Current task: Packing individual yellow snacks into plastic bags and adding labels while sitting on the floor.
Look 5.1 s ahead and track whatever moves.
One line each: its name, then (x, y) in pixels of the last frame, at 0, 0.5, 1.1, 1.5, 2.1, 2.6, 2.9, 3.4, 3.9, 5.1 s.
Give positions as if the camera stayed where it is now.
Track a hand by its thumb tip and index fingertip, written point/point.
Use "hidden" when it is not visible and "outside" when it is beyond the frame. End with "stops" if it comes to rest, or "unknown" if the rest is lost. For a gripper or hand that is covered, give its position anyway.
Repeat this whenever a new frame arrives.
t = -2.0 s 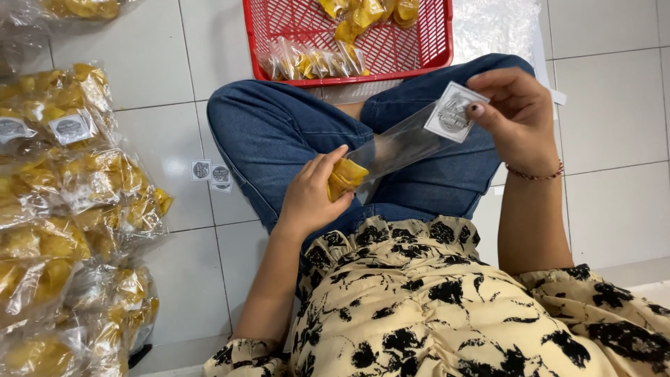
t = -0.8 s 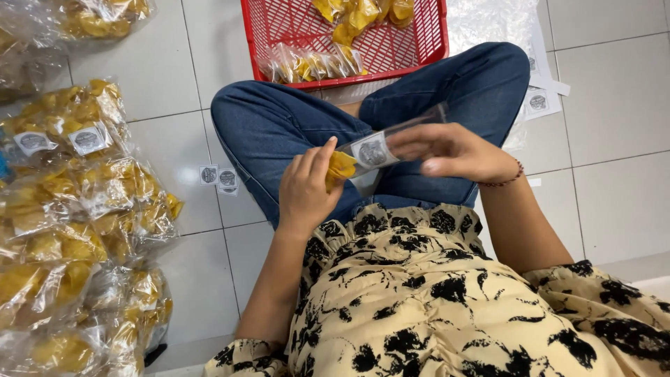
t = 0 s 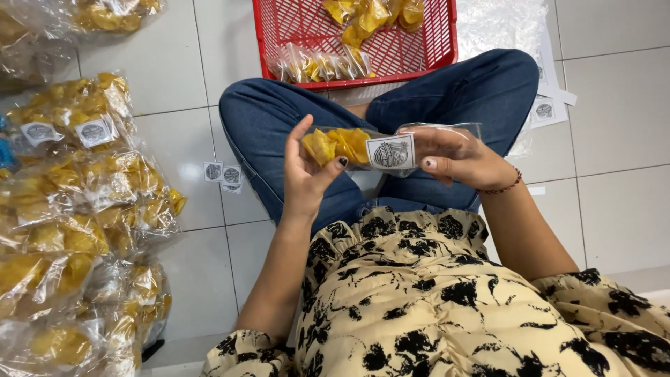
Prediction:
white printed paper label: (392, 153) (391, 143) (394, 140) (389, 146) (392, 144) (390, 144) (395, 143) (393, 140) (391, 139) (386, 140)
left hand: (345, 160)/(307, 118) (352, 159)/(314, 118) (356, 161)/(318, 114) (357, 159)/(323, 119) (333, 150)/(333, 125) (361, 167)/(337, 124) (362, 169)/(341, 124) (364, 167)/(344, 121) (362, 164)/(341, 117) (359, 167)/(338, 118)
right hand: (423, 162)/(404, 134) (412, 144)/(405, 135) (413, 138)/(410, 129) (407, 142)/(408, 137) (408, 135)/(409, 132) (402, 156)/(408, 133) (412, 148)/(413, 140) (418, 143)/(416, 134) stops

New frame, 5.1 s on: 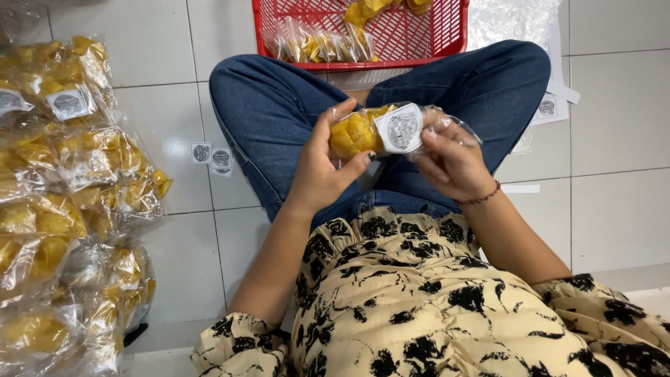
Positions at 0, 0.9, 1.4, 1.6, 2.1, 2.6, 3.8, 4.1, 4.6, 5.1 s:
clear bag of yellow chips: (375, 131) (372, 135) (369, 130) (370, 131) (370, 135) (372, 135) (374, 134) (364, 129) (375, 151) (391, 174)
white printed paper label: (400, 129) (393, 131) (386, 127) (386, 126) (382, 131) (380, 134) (374, 138) (345, 134) (349, 148) (380, 159)
left hand: (371, 156)/(351, 102) (366, 156)/(355, 108) (343, 139)/(348, 104) (345, 141)/(348, 103) (345, 141)/(349, 107) (348, 140)/(354, 110) (343, 141)/(353, 107) (301, 128)/(314, 98) (320, 127)/(343, 111) (367, 149)/(372, 146)
right hand: (431, 133)/(420, 127) (410, 141)/(409, 137) (406, 134)/(411, 124) (406, 134)/(412, 115) (408, 134)/(407, 122) (404, 136)/(404, 116) (406, 139)/(410, 120) (436, 124)/(436, 116) (433, 151)/(431, 108) (420, 172)/(427, 165)

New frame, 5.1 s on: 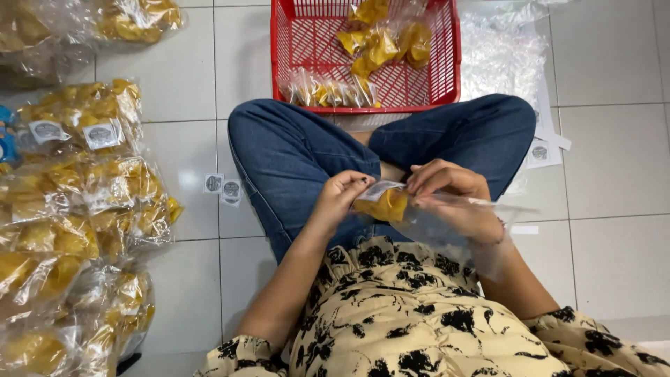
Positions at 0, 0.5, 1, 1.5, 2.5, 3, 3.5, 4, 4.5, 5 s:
clear bag of yellow chips: (387, 204) (388, 202) (381, 191) (375, 184) (396, 71) (390, 92) (388, 86) stops
clear bag of yellow chips: (381, 46) (381, 46) (381, 46) (381, 46) (381, 46) (381, 46) (381, 46) (381, 46) (380, 43) (353, 13)
left hand: (367, 181)/(371, 179) (378, 183)/(387, 176) (372, 171)/(397, 170) (371, 206)/(376, 167) (284, 83)/(268, 57) (291, 93)/(272, 73) (288, 93)/(275, 73) (287, 94)/(274, 77) (294, 94)/(270, 71) (369, 72)/(312, 15)
right hand: (413, 203)/(419, 197) (418, 182)/(417, 168) (392, 203)/(384, 192) (409, 215)/(386, 165) (398, 72)/(409, 60) (401, 90)/(403, 85) (392, 88)/(378, 78) (404, 88)/(391, 74) (407, 46)/(401, 37) (413, 21)/outside

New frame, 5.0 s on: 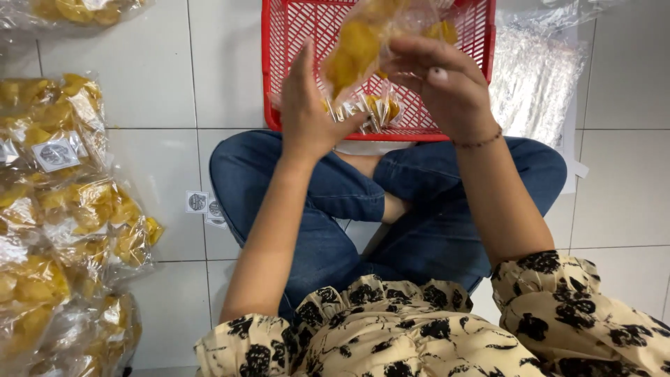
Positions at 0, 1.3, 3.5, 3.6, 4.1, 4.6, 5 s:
clear bag of yellow chips: (358, 47) (358, 168) hidden (514, 51) stops
clear bag of yellow chips: (421, 41) (421, 41) (421, 41) (421, 41) (421, 41) (448, 22) (350, 125)
left hand: (373, 109)/(310, 47) (362, 249)/(377, 207) (348, 122)/(343, 107) (350, 123)/(346, 109) (353, 130)/(347, 121) (360, 130)/(356, 115) (361, 140)/(321, 101)
right hand: (429, 79)/(401, 43) (540, 163)/(530, 166) unknown

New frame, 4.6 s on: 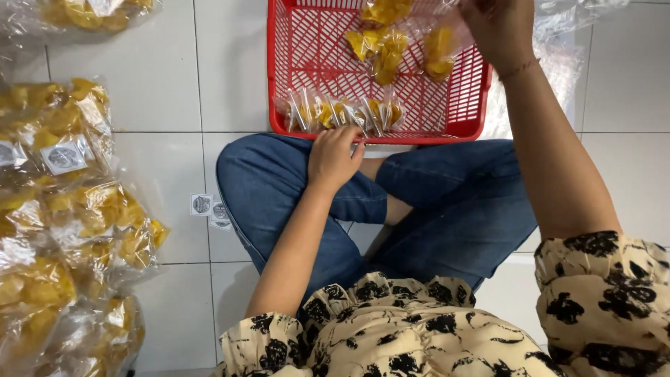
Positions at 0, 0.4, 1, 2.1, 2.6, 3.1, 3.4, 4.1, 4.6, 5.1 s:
clear bag of yellow chips: (442, 42) (352, 136) (333, 197) (385, 218) (430, 197) (395, 223) (388, 231) (391, 221) (409, 222) (404, 216)
white printed paper label: (201, 204) (201, 204) (201, 204) (201, 204) (201, 204) (201, 204) (201, 206) (201, 212) (199, 201) (177, 193)
left hand: (360, 143)/(357, 130) (361, 155)/(323, 119) (321, 214)/(302, 189) (372, 263)/(354, 224) (222, 215)/(220, 208) (201, 215)/(187, 216) (202, 217)/(183, 215) (188, 225)/(184, 224) (200, 208)/(190, 202) (185, 197)/(163, 194)
right hand: (462, 6)/(465, 3) (397, 172)/(409, 173) (414, 258)/(394, 231) (363, 259)/(362, 232) (424, 217)/(427, 193) (375, 255)/(379, 239) (369, 265)/(374, 251) (370, 256)/(374, 240) (388, 254)/(393, 239) (387, 245)/(386, 238)

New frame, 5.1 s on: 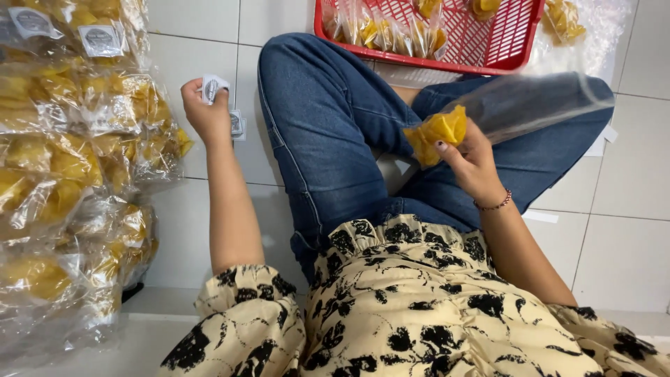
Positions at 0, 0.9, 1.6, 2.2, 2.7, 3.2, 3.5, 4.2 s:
clear bag of yellow chips: (448, 131) (460, 147) (446, 131) (417, 125) (417, 128) (419, 134) (413, 120) (414, 133)
white printed paper label: (213, 89) (482, 113) (546, 95) (588, 84) (530, 122) (506, 153) (494, 129) (480, 138)
left hand: (221, 92)/(201, 83) (436, 136)/(424, 138) (437, 155)/(434, 99) (390, 147)/(394, 101) (389, 146)/(394, 102) (389, 143)/(403, 103) (388, 139)/(366, 80) (402, 143)/(365, 84)
right hand: (436, 143)/(436, 136) (449, 170)/(449, 164) (444, 154)/(434, 140) (601, 103)/(650, 69) (546, 129)/(560, 118) (496, 184)/(482, 150) (483, 139)/(488, 121) (472, 145)/(476, 135)

